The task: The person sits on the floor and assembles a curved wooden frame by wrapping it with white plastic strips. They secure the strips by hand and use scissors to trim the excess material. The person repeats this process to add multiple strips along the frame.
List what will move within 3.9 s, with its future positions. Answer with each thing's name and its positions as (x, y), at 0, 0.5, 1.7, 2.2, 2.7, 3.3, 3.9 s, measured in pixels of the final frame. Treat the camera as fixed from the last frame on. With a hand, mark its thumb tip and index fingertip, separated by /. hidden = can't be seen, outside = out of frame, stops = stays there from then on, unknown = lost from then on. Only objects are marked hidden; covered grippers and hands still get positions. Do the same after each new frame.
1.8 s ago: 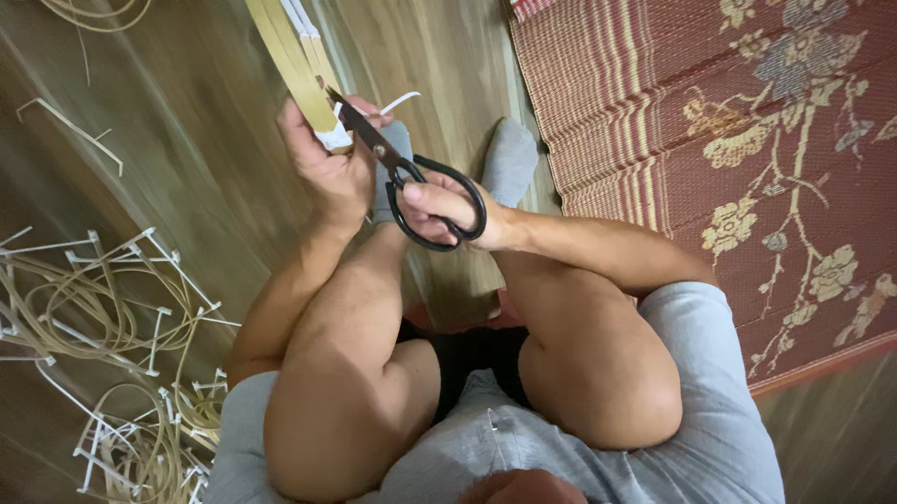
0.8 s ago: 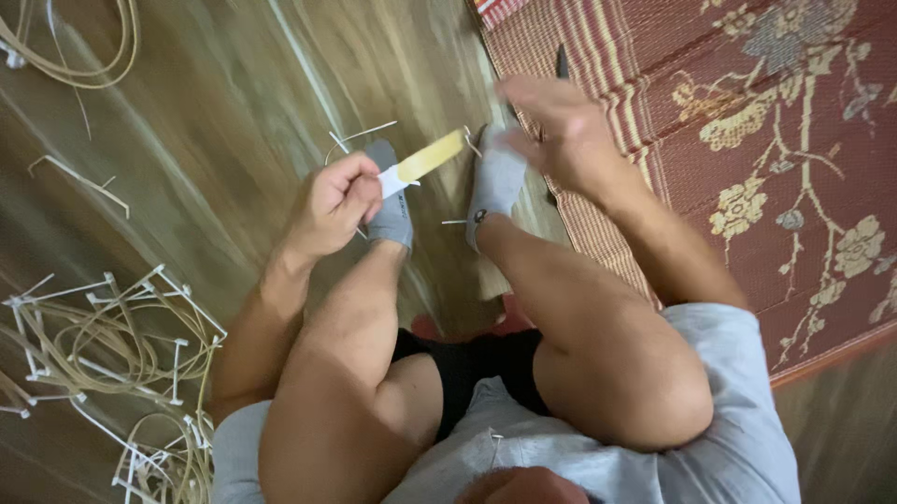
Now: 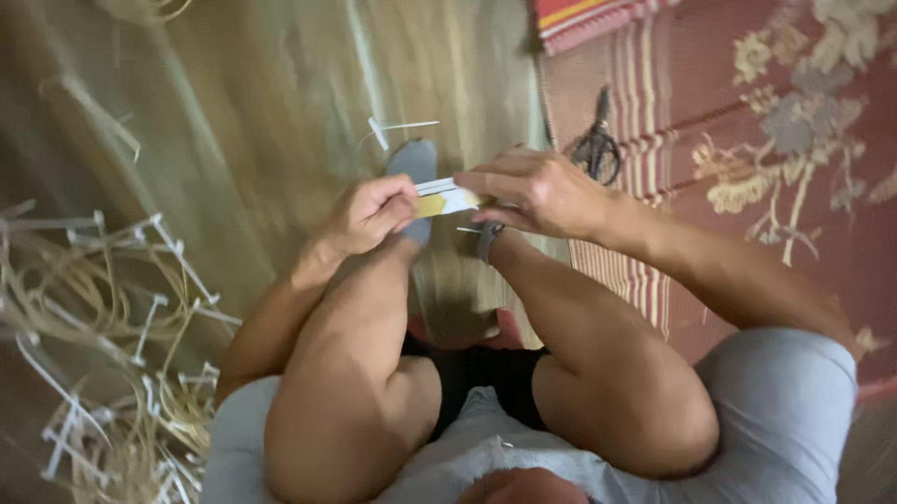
curved wooden frame with white crossbar: (440, 202) (437, 201) (503, 137) (501, 130) (501, 128) (428, 176) (427, 181)
bunch of white plastic strips: hidden hidden hidden hidden hidden outside (273, 148)
right hand: (482, 220)/(461, 180) (470, 211)/(457, 188) (535, 184)/(524, 161) (536, 173)/(526, 156) (532, 174)/(525, 158) (456, 211)/(450, 189) (468, 211)/(455, 186)

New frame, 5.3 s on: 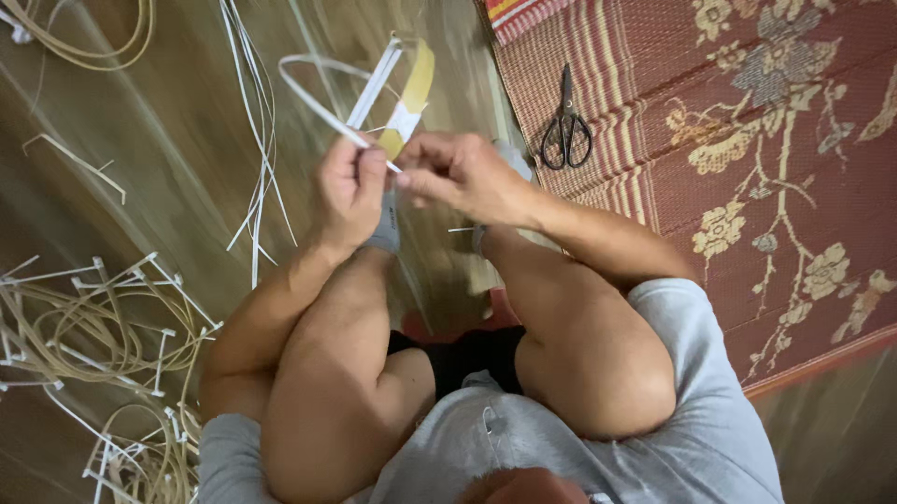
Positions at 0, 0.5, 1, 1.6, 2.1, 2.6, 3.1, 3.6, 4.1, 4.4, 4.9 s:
curved wooden frame with white crossbar: (406, 112) (258, 85) (285, 100) (423, 139) (426, 128) (420, 101) (427, 109) (430, 111) (429, 110) (431, 111) (425, 100)
single white plastic strip: (301, 84) (432, 117) (472, 94) (559, 69) (549, 90) (572, 92) (577, 91) stops
left hand: (375, 148)/(377, 148) (240, 125)/(255, 140) (274, 142)/(282, 152) (400, 161)/(404, 174) (383, 168)/(389, 183) (374, 152)/(373, 155) (384, 154)/(378, 162) (385, 156)/(382, 167) (383, 155)/(381, 165) (383, 154)/(385, 168) (371, 145)/(378, 170)
right hand: (406, 189)/(410, 183) (634, 92)/(638, 98) (714, 32)/(714, 35) (417, 180)/(425, 186) (450, 163)/(445, 170) (424, 169)/(432, 183) (427, 170)/(435, 182) (430, 171)/(431, 179) (431, 170)/(431, 176) (430, 170)/(430, 174) (431, 160)/(426, 170)

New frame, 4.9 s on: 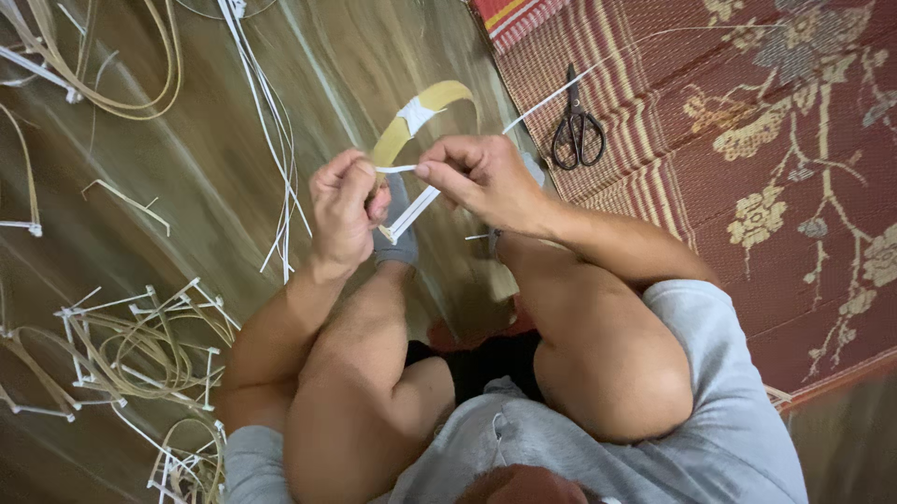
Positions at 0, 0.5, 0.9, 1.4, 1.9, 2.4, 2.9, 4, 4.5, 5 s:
curved wooden frame with white crossbar: (415, 115) (484, 154) (428, 131) (434, 107) (427, 108) (315, 54) (385, 74) (438, 94) (419, 74) (422, 94)
single white plastic strip: (563, 88) (405, 153) (362, 152) (363, 107) (366, 91) (392, 164) (491, 89) (373, 131) (367, 74) (327, 125)
left hand: (369, 164)/(378, 186) (426, 186)/(440, 206) (391, 176)/(396, 180) (401, 150)/(400, 164) (384, 159)/(386, 166) (297, 108)/(303, 123) (356, 137)/(351, 154) (409, 157)/(413, 158) (405, 144)/(393, 152) (388, 144)/(389, 165)
right hand: (424, 171)/(423, 181) (390, 129)/(388, 130) (451, 204)/(429, 167) (433, 204)/(418, 198) (424, 189)/(419, 178) (458, 244)/(456, 231) (408, 168)/(403, 129) (452, 191)/(432, 148) (416, 174)/(427, 174) (421, 175)/(433, 167)

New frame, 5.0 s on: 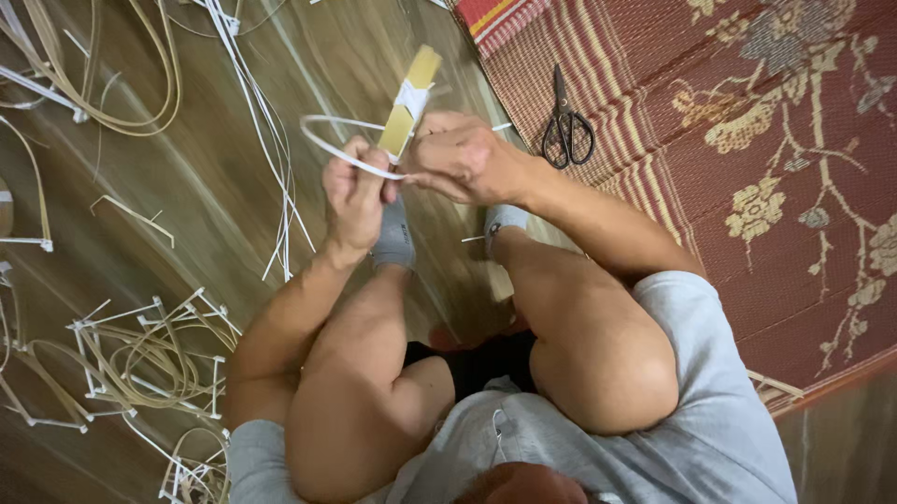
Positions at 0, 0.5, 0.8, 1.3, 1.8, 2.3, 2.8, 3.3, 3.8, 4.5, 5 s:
curved wooden frame with white crossbar: (409, 101) (332, 69) (393, 96) (466, 134) (438, 85) (375, 68) (352, 65) (406, 88) (476, 161) (427, 72) (394, 74)
single white plastic strip: (315, 134) (378, 94) (380, 159) (388, 140) (382, 133) (403, 146) (399, 141) (319, 65) (415, 163) (331, 144) (364, 68)
left hand: (378, 151)/(379, 172) (317, 129)/(319, 142) (377, 161)/(369, 174) (417, 181)/(430, 189) (406, 159)/(414, 169) (377, 141)/(364, 145) (329, 124)/(344, 144) (377, 155)/(378, 172) (407, 201)/(418, 220) (390, 161)/(399, 161) (378, 148)/(369, 157)
right hand: (410, 181)/(421, 172) (486, 133)/(498, 116) (397, 176)/(401, 169) (372, 117)/(374, 118) (444, 183)/(432, 140) (416, 161)/(428, 166) (432, 131)/(433, 138) (397, 174)/(394, 154) (411, 144)/(413, 139) (418, 172)/(404, 129) (419, 171)/(425, 165)

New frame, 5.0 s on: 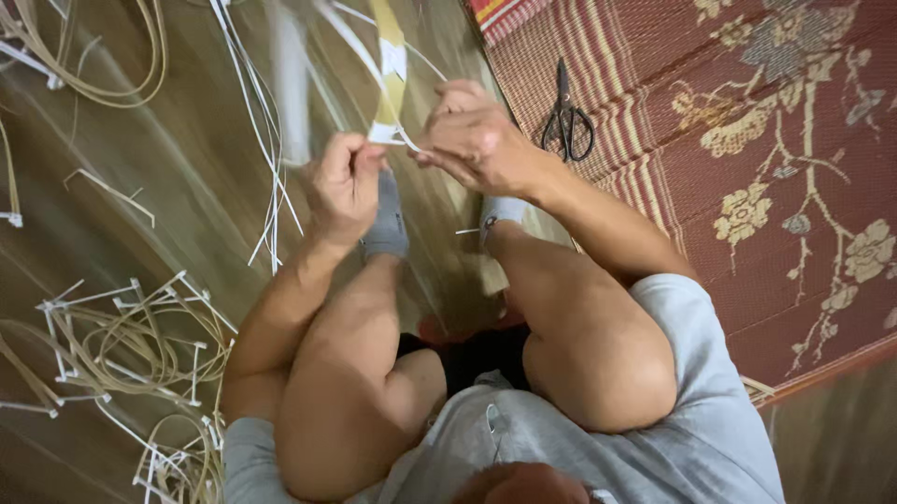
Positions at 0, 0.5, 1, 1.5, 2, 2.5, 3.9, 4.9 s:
curved wooden frame with white crossbar: (392, 63) (376, 61) (378, 64) (367, 64) (373, 85) (337, 101) (308, 81) (311, 76)
single white plastic strip: (362, 56) (407, 131) (385, 163) (400, 158) (374, 124) (338, 154) (414, 167) (219, 174)
left hand: (375, 140)/(366, 149) (373, 144)/(360, 145) (371, 142)/(364, 142) (370, 145)/(361, 143) (341, 140)/(354, 159) (301, 136)/(299, 128) (342, 130)/(334, 105) (303, 170)/(299, 167)
right hand: (418, 165)/(423, 158) (424, 177)/(423, 176) (408, 214)/(410, 205) (425, 194)/(430, 190) (400, 180)/(397, 175) (374, 179)/(367, 171) (367, 117)/(359, 119) (371, 120)/(362, 123)

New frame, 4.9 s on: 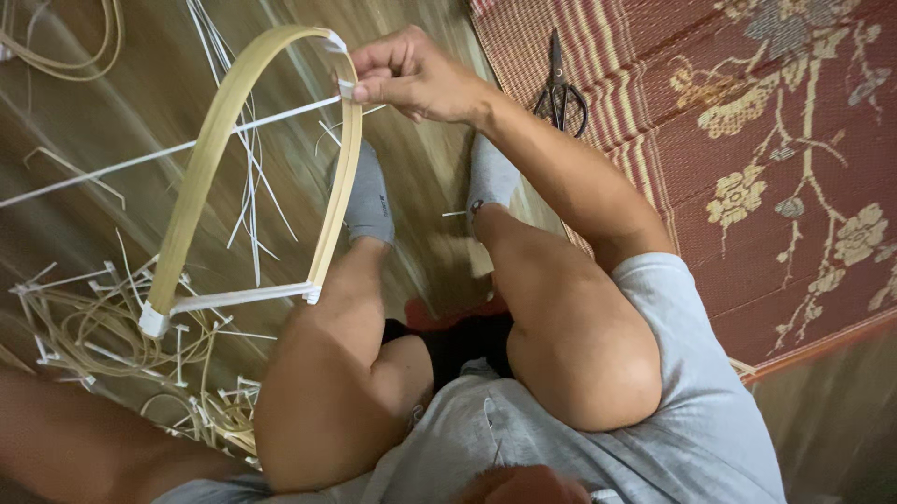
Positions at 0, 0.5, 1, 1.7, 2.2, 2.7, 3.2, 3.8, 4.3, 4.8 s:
single white plastic strip: (182, 147) (278, 138) (312, 128) (285, 140) (255, 112) (265, 136) (264, 114) (268, 117) (262, 125) (257, 109)
left hand: (280, 145)/(274, 142) (328, 156)/(323, 158) (310, 155)/(309, 148) (341, 152)/(335, 156) (345, 110)/(342, 106) (356, 132)/(352, 127) (357, 129)/(351, 127) (362, 133)/(356, 129) (361, 132)/(354, 136) (365, 118)/(357, 119)
right hand: (356, 92)/(345, 94) (352, 101)/(347, 103) (359, 103)/(347, 99) (365, 107)/(356, 102) (367, 107)/(355, 101) (369, 106)/(360, 102) (370, 112)/(361, 108) stops

